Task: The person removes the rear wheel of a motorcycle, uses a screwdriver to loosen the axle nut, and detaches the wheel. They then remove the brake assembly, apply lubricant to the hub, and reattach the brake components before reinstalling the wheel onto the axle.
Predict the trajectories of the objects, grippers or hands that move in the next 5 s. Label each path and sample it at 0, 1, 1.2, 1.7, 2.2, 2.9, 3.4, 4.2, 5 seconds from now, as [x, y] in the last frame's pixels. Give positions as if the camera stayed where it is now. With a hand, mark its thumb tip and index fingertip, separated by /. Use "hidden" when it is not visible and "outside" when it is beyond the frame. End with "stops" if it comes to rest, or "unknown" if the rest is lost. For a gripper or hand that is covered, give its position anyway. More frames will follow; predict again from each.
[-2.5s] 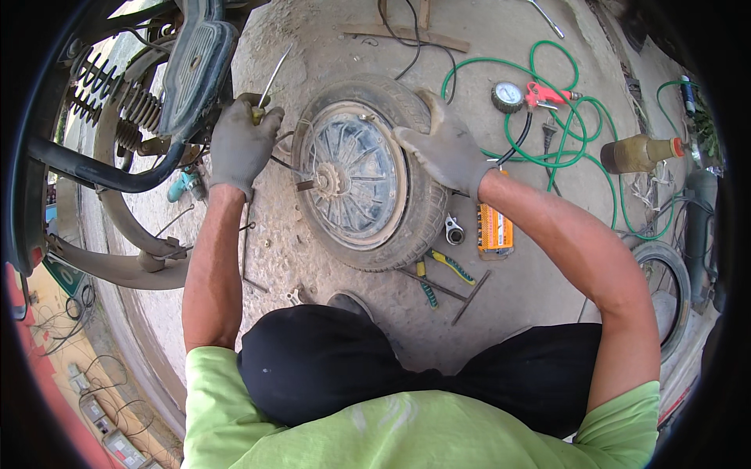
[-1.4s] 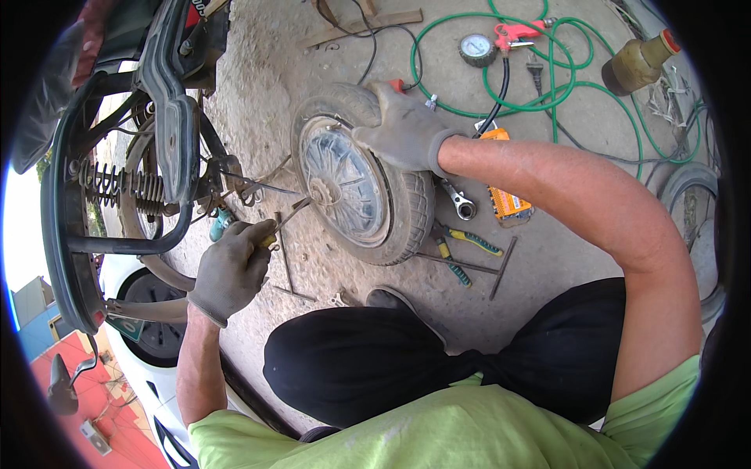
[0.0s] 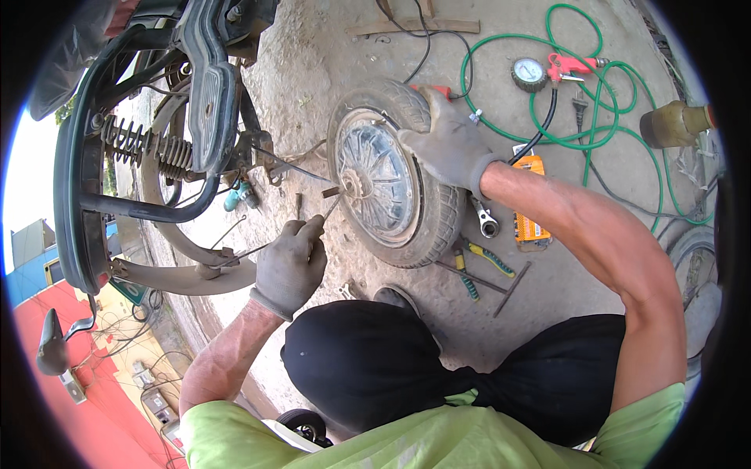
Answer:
yellow-handled screwdriver: [318, 225] [336, 227] [346, 226] [339, 215] [305, 204] [287, 196] [339, 181] [315, 292] [342, 243]
piece of white string: hidden hidden hidden hidden [317, 162] [331, 99] [388, 135] hidden hidden
left hand: [318, 242]/[321, 220] [345, 231]/[339, 226] [352, 226]/[355, 222] [348, 216]/[340, 211] [322, 209]/[328, 204] [290, 191]/[291, 186] [340, 184]/[335, 174] [322, 303]/[319, 287] [339, 252]/[346, 226]
right hand: [401, 134]/[423, 90] [412, 122]/[436, 83] [411, 122]/[436, 83] [418, 126]/[444, 83] [420, 155]/[446, 98] [424, 152]/[450, 98] [425, 150]/[450, 96] [428, 148]/[446, 93] [423, 145]/[444, 90]

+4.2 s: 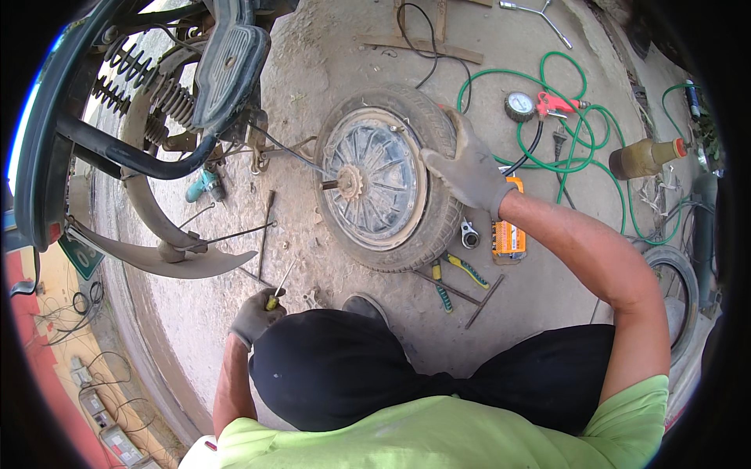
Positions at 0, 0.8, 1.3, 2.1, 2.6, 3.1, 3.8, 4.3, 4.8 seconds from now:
yellow-handled screwdriver: [275, 299] [319, 241] [314, 221] [323, 235] [321, 242] [326, 239] [315, 237] [310, 243] [305, 178]
left hand: [282, 311]/[279, 294] [317, 250]/[324, 226] [317, 232]/[320, 207] [316, 241]/[330, 226] [324, 253]/[322, 233] [330, 249]/[328, 227] [316, 249]/[319, 230] [316, 254]/[313, 230] [323, 190]/[307, 175]

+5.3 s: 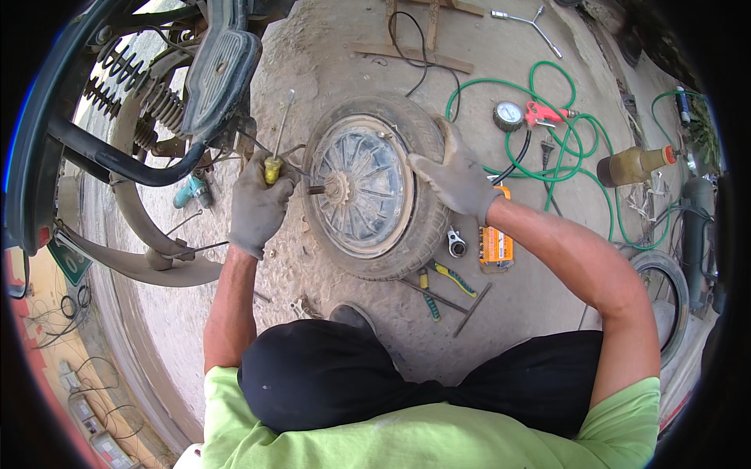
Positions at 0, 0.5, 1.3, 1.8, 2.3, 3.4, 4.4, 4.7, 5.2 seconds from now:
motorcycle wheel with tire and hub motor: [373, 186] [373, 187] [375, 187] [370, 188] [373, 190] [370, 190] [319, 218] [308, 208] [309, 209]
yellow-handled screwdriver: [273, 164] [323, 187] [303, 189] [248, 205] [311, 292] [302, 311] stops
left hand: [287, 181]/[282, 167] [331, 190]/[326, 166] [320, 188]/[320, 168] [274, 213]/[277, 199] [310, 282]/[303, 273] [330, 217]/[326, 204] [329, 229]/[341, 219] [322, 216]/[334, 207] [283, 230]/[296, 217]
right hand: [412, 158]/[438, 118] [415, 159]/[439, 115] [417, 158]/[441, 117] [414, 158]/[439, 116] [421, 157]/[445, 116] [417, 154]/[429, 141] [319, 230]/[335, 200] [356, 197]/[349, 171] [350, 182]/[370, 177]

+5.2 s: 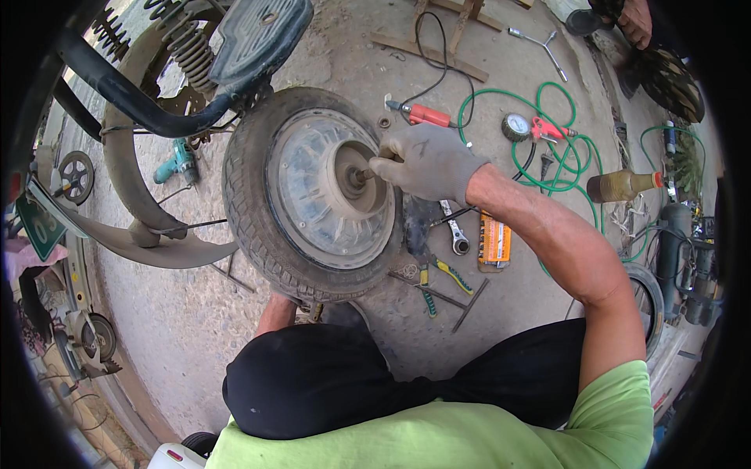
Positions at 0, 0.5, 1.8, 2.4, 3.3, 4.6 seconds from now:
motorcycle wheel with tire and hub motor: [317, 193] [313, 193] [356, 169] [335, 159] [372, 156] [295, 176]
left hand: [281, 214]/[294, 202] [217, 224]/[229, 197] [350, 243]/[305, 151] [311, 108]/[297, 84] [271, 176]/[280, 147] [254, 232]/[212, 195]
right hand: [376, 168]/[393, 166] [361, 186]/[380, 191] [409, 210]/[417, 239] [416, 140]/[425, 176] [432, 130]/[435, 164] [442, 198]/[447, 201]

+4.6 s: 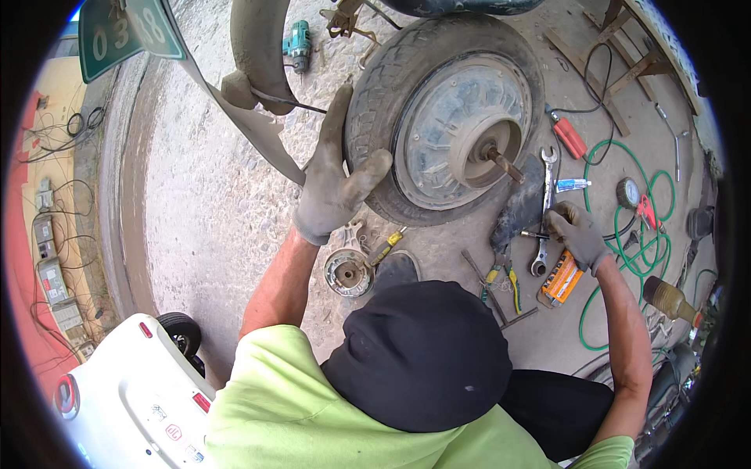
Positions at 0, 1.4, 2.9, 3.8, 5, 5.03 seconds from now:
drum brake plate with shoes: [349, 271] [430, 234] [602, 290] [607, 306] [531, 261] [524, 259]
left hand: [387, 156]/[342, 93] [402, 264]/[406, 186] [603, 237]/[605, 229] [599, 279]/[594, 242] [540, 241]/[526, 228] [537, 241]/[522, 228]
right hand: [548, 215]/[547, 219] [577, 210]/[565, 198] [673, 208]/[637, 179] [665, 206]/[638, 178] [643, 253]/[629, 256] [640, 262]/[629, 268]

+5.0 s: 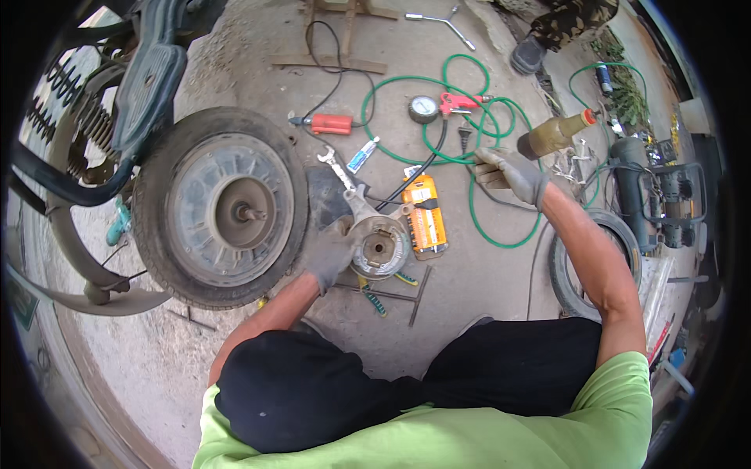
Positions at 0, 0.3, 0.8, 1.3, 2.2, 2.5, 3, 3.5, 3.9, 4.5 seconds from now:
drum brake plate with shoes: [378, 245] [373, 254] [372, 249] [392, 257] [403, 212] [420, 202] [418, 201] [419, 201] [421, 210] [422, 218]
oil bottle with red cap: [550, 136] [550, 136] [552, 126] [415, 159] [329, 240] [339, 246] [346, 233] [342, 228] [345, 232] [355, 226]
left hand: [369, 226]/[358, 225] [362, 236]/[349, 233] [353, 231]/[342, 215] [409, 226]/[378, 144] [332, 284]/[309, 222] [326, 287]/[312, 226] [320, 270]/[318, 215] [318, 266]/[315, 205] [319, 267]/[320, 210] [320, 259]/[330, 199]
right hand: [475, 147]/[473, 162] [528, 163]/[544, 167] [546, 123]/[562, 116] [400, 198]/[401, 141] [426, 182]/[434, 187] [431, 186]/[441, 186] [423, 188]/[427, 172] [403, 189]/[375, 141] [410, 178]/[395, 157] [410, 183]/[405, 171]

